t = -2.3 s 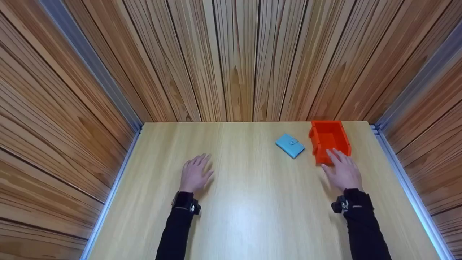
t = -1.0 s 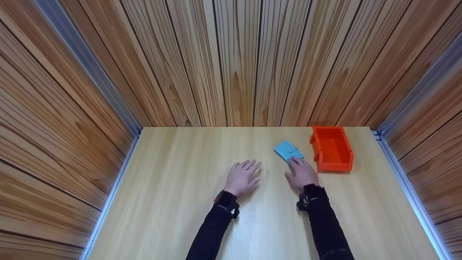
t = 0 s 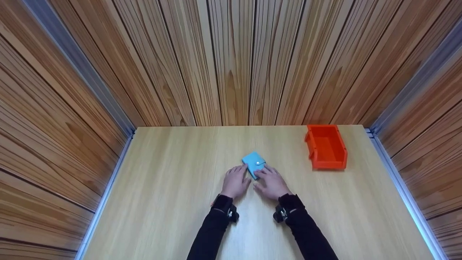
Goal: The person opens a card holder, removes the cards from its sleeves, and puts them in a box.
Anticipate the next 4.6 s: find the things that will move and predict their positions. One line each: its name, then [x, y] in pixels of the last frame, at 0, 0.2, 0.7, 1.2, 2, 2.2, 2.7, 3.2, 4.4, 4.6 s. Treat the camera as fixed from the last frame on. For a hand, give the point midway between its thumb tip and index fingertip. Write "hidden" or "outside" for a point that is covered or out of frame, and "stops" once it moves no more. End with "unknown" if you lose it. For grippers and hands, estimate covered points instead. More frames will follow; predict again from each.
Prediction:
left hand: [251, 171] [252, 168] [249, 168] [249, 167] [253, 164] [254, 164] [258, 163] [258, 164] [246, 167] [247, 167]
right hand: [258, 179] [256, 180] [255, 181] [256, 181] [261, 171] [261, 170] [265, 172] [265, 172] [278, 174] [279, 174]

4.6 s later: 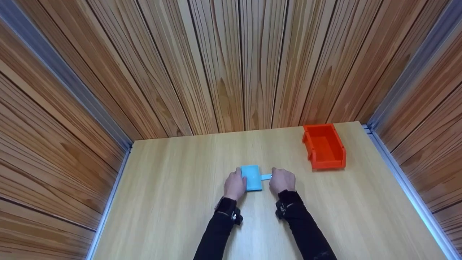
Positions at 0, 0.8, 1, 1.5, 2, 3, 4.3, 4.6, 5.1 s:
light blue card holder: [252, 178] [255, 175] [254, 175] [250, 179] [244, 179] stops
left hand: [246, 173] [261, 175] [258, 173] [247, 168] [233, 174] [229, 177] [245, 177] stops
right hand: [278, 177] [279, 178] [278, 179] [278, 178] [278, 178] [279, 177] [259, 179] stops

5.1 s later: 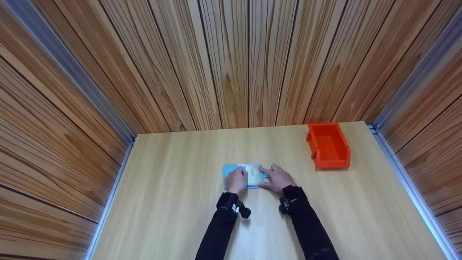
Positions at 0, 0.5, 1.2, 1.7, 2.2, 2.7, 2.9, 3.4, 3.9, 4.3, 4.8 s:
pale yellow card: [253, 176] [252, 176] [252, 176] [248, 175] [237, 175] [231, 174] [233, 174] [234, 172] [247, 158] [257, 156] [258, 158]
left hand: [250, 175] [249, 174] [248, 174] [245, 173] [235, 172] [229, 171] [230, 172] [232, 170] [245, 158] [254, 157] [255, 158]
right hand: [262, 177] [262, 176] [261, 176] [261, 176] [261, 176] [262, 176] [261, 176] [262, 172] [263, 157] [266, 156] [267, 158]

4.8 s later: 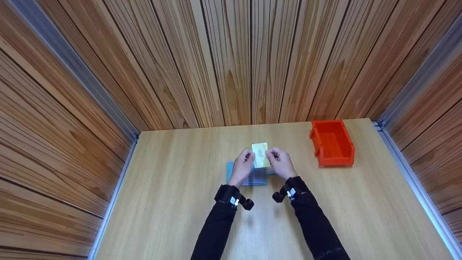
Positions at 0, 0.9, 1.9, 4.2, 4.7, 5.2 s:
pale yellow card: [261, 155] [285, 144] [333, 136] hidden hidden [329, 152]
left hand: [258, 156] [243, 172] stops
right hand: [270, 155] [295, 144] [343, 139] unknown

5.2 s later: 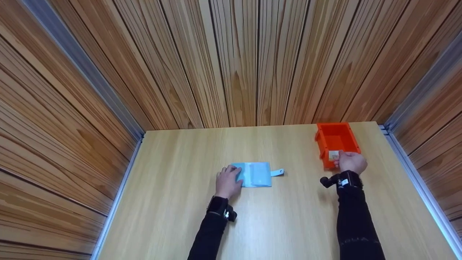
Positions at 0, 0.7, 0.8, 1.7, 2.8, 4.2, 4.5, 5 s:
left hand: [245, 174] [246, 174] [246, 175] [246, 174] [239, 167] [244, 175] [246, 174] [256, 175]
right hand: [341, 150] [286, 155] [277, 161] [266, 173] [255, 169] [269, 176] stops

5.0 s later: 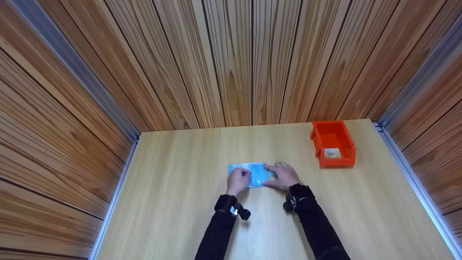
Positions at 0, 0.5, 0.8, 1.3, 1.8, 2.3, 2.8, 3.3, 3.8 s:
bright blue card: [257, 175] [257, 175] [258, 174] [257, 175] [255, 174] [250, 174] [243, 173] [239, 171] [244, 161]
left hand: [253, 174] [252, 176] [255, 176] [254, 175] [251, 175] [247, 174] [240, 173] [236, 172] [241, 162]

